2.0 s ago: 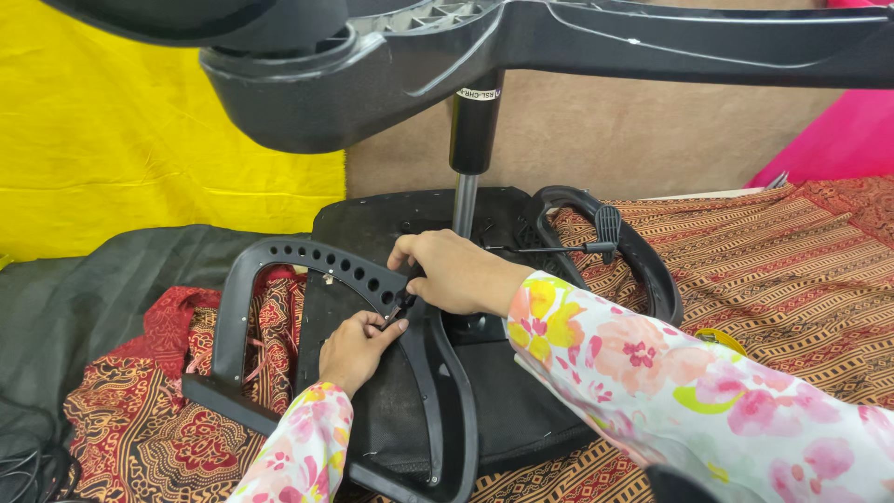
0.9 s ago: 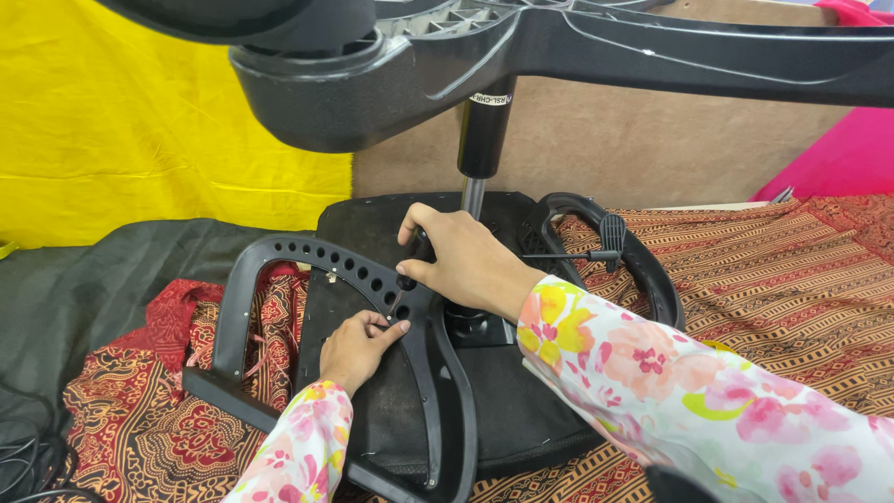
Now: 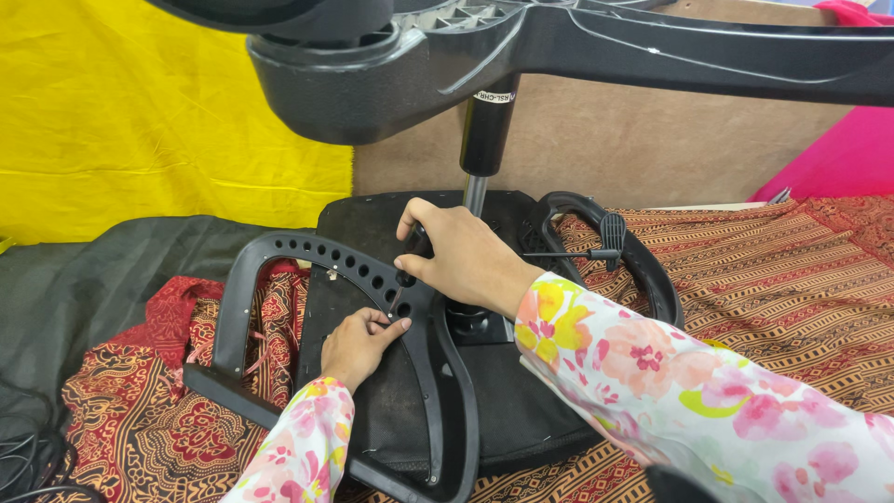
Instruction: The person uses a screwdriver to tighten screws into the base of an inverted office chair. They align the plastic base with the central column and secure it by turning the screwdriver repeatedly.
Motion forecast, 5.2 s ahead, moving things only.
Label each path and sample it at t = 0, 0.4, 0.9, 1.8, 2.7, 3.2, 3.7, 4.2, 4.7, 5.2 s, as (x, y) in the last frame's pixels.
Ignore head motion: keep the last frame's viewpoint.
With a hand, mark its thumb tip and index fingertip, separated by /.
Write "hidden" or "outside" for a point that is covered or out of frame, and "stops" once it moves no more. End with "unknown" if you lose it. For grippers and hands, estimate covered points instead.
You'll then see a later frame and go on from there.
right hand: (401, 265)/(411, 236) (399, 269)/(409, 239) (394, 282)/(396, 250) (397, 242)/(422, 228) (406, 272)/(388, 245) (408, 270)/(394, 233) (406, 275)/(394, 237) (408, 274)/(399, 245) (406, 272)/(400, 242) (389, 253)/(403, 232)

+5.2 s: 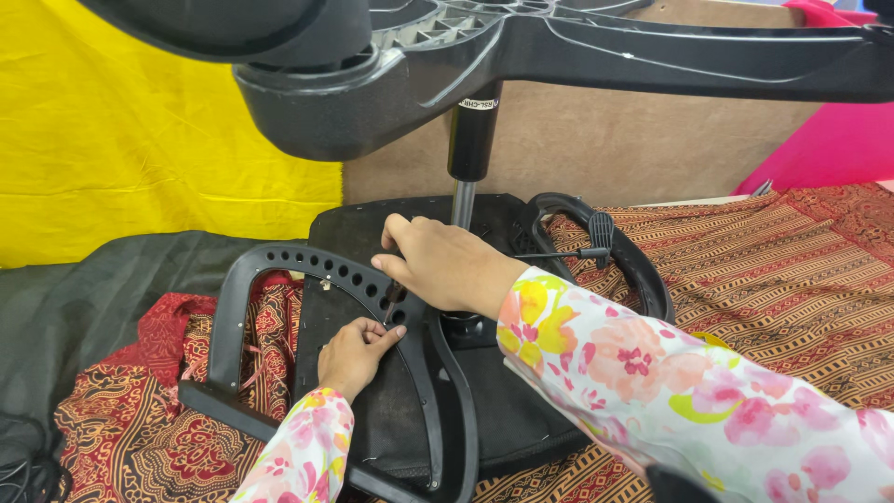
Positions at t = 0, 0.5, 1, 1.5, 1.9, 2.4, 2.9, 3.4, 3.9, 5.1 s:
right hand: (380, 263)/(394, 242) (379, 271)/(391, 241) (384, 280)/(391, 239) (390, 285)/(371, 252) (391, 268)/(390, 245) (376, 260)/(390, 239) (379, 284)/(391, 246) (384, 265)/(392, 232) (383, 262)/(389, 232) (374, 270)/(375, 255)

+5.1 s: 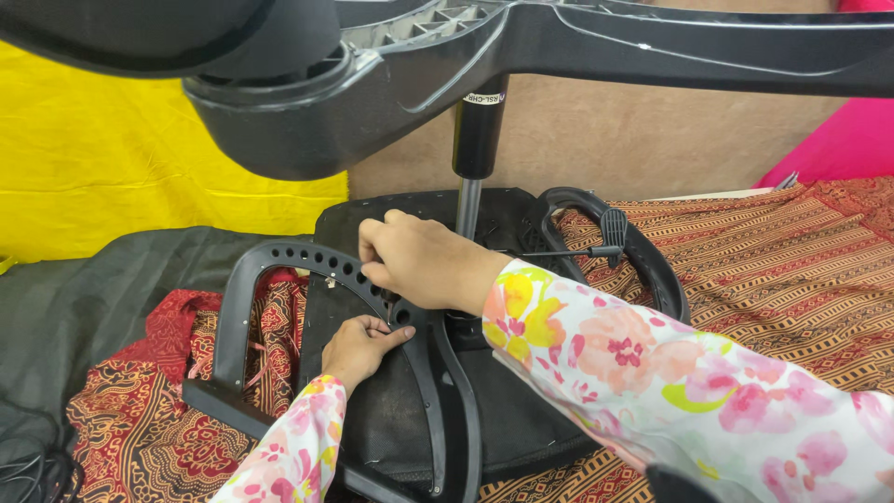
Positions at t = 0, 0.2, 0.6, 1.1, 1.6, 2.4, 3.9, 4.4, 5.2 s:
right hand: (370, 272)/(371, 256) (385, 290)/(360, 269) (384, 282)/(365, 258) (369, 278)/(354, 260) (377, 274)/(374, 257) (374, 285)/(368, 246) (398, 279)/(385, 251) (362, 262)/(379, 225) (390, 262)/(397, 255)

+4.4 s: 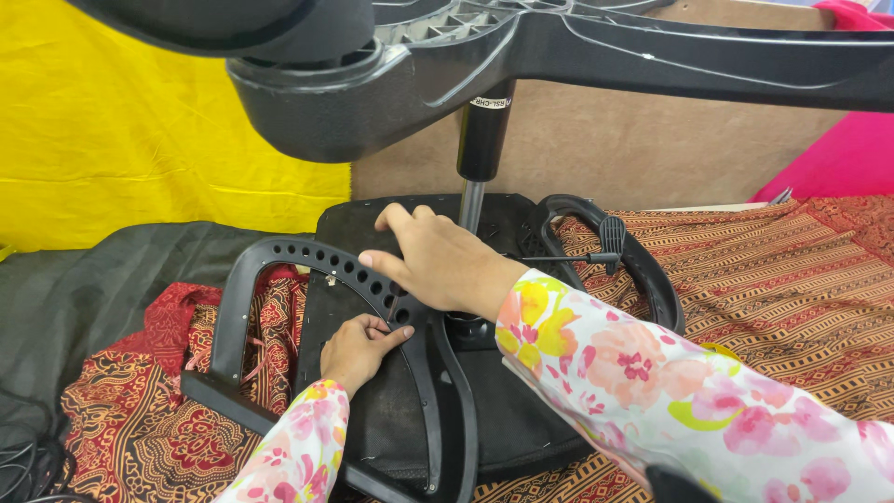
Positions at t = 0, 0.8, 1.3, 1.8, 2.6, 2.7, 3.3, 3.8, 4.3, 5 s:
black-handled screwdriver: (400, 285) (406, 289) (401, 291) (411, 288) (442, 316) (441, 318) (439, 302) (421, 304) (416, 300) (404, 293)
left hand: (410, 333)/(384, 337) (410, 335)/(383, 339) (411, 333)/(386, 336) (413, 333)/(387, 332) (413, 334)/(386, 332) (413, 333)/(386, 332) (413, 332)/(387, 332) (414, 332)/(388, 334) (402, 323)/(393, 317) (400, 322)/(383, 323)
right hand: (368, 259)/(386, 224) (395, 261)/(402, 254) (371, 265)/(389, 233) (425, 295)/(394, 275) (453, 325)/(455, 308) (453, 331)/(457, 313) (456, 315)/(449, 289) (411, 305)/(427, 284) (399, 301)/(407, 272) (390, 281)/(399, 268)

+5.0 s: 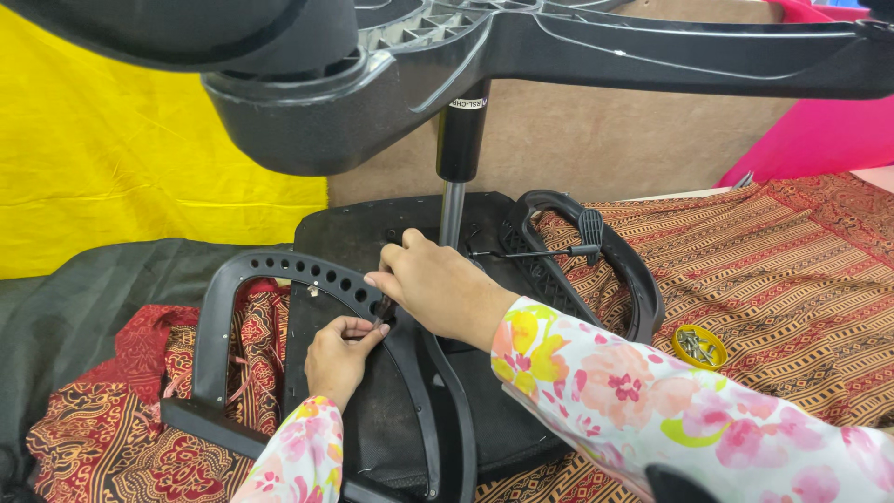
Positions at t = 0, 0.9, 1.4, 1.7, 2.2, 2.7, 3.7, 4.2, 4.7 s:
right hand: (371, 290)/(380, 277) (396, 290)/(393, 263) (396, 292)/(391, 259) (387, 291)/(382, 262) (387, 299)/(380, 272) (382, 301)/(375, 273) (387, 308)/(384, 284) (381, 308)/(378, 289) (384, 323)/(382, 299)

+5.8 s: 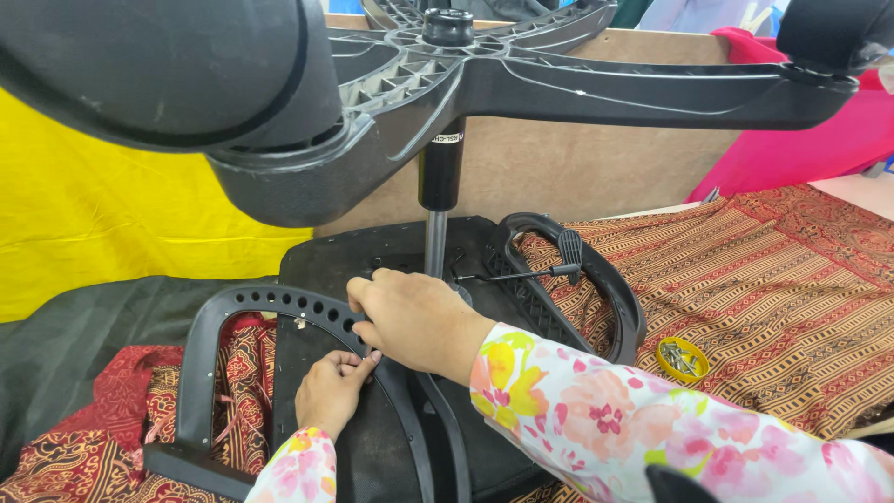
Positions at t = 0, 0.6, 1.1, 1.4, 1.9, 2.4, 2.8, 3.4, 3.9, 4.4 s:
black-handled screwdriver: (372, 333) (361, 329) (354, 316) (355, 324) (363, 328) stops
right hand: (359, 331)/(364, 308) (351, 323)/(342, 291) (352, 323)/(328, 300) (336, 319)/(329, 306) (346, 318)/(367, 296) (346, 315)/(367, 283) (363, 311)/(336, 278) (351, 305)/(362, 277) (351, 311)/(360, 272) (357, 317)/(341, 290)

